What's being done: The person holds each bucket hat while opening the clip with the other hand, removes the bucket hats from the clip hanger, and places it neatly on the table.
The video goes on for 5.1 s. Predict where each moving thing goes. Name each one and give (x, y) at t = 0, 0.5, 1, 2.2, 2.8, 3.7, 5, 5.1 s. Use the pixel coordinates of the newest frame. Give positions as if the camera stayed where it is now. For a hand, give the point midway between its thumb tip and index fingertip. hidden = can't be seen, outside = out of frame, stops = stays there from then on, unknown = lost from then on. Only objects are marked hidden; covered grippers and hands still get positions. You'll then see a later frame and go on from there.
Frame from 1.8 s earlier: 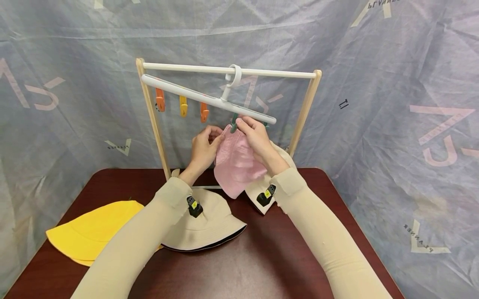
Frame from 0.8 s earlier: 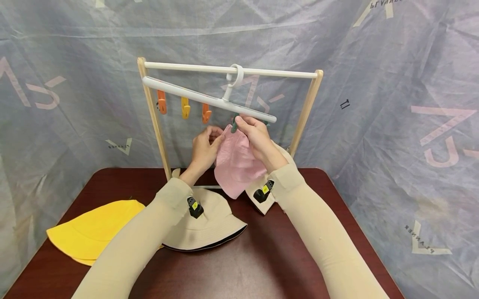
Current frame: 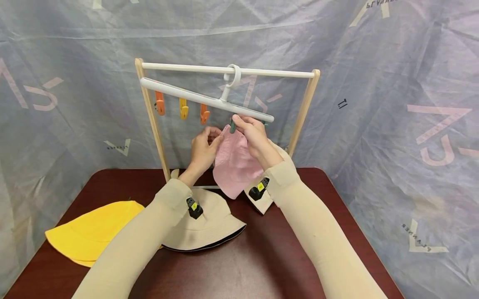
left hand: (223, 134) (223, 134) (223, 134) (223, 137) (222, 139) (221, 142) (216, 145) (216, 145)

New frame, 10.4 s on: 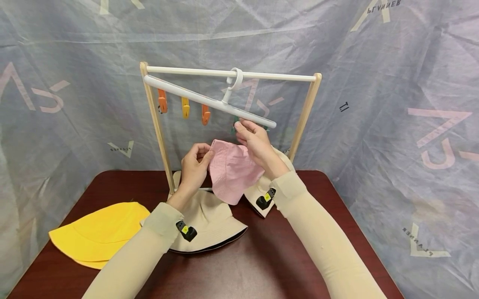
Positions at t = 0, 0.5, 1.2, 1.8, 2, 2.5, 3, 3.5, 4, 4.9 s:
pink bucket hat: (234, 169) (235, 170) (236, 169) (237, 169) (237, 169) (236, 169) (236, 169) (237, 172) (236, 173) (241, 178)
left hand: (212, 150) (213, 150) (212, 150) (212, 150) (212, 150) (209, 149) (208, 150) (208, 152) (205, 153) (205, 162)
right hand: (238, 121) (240, 131) (265, 145) (275, 163) (274, 170) (264, 184) (255, 193) (250, 195) (248, 196) (265, 198)

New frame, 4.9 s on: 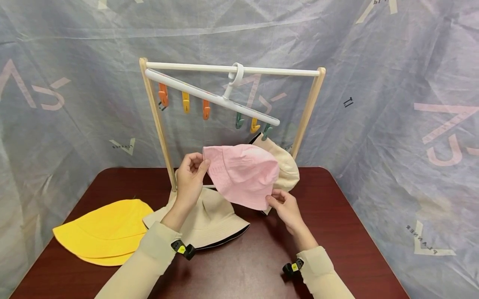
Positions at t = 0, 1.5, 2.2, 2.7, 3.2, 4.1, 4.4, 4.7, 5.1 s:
pink bucket hat: (243, 175) (254, 191) (259, 199) (266, 207) (271, 212) (273, 216) stops
left hand: (206, 159) (214, 189) (220, 201) (226, 212) (233, 217) stops
right hand: (267, 196) (289, 200) (295, 205) (302, 210) (306, 211) (307, 214) (305, 217) stops

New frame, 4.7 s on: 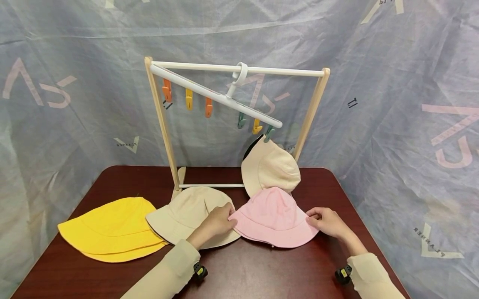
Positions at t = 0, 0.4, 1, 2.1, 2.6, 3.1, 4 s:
left hand: (234, 219) (233, 219) (234, 216) (243, 169) (246, 158) (248, 152) (251, 147)
right hand: (307, 219) (306, 218) (308, 208) (301, 171) (295, 158) (293, 148) (290, 140)

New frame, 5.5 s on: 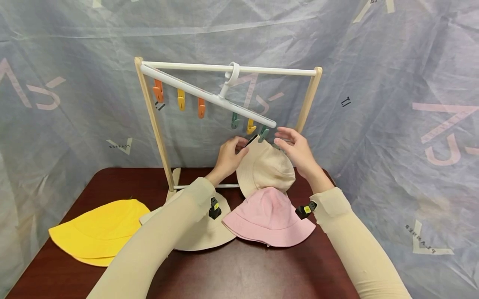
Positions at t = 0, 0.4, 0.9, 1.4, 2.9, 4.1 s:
right hand: (277, 134) (276, 134) (271, 132) (266, 130) (269, 126) (273, 126)

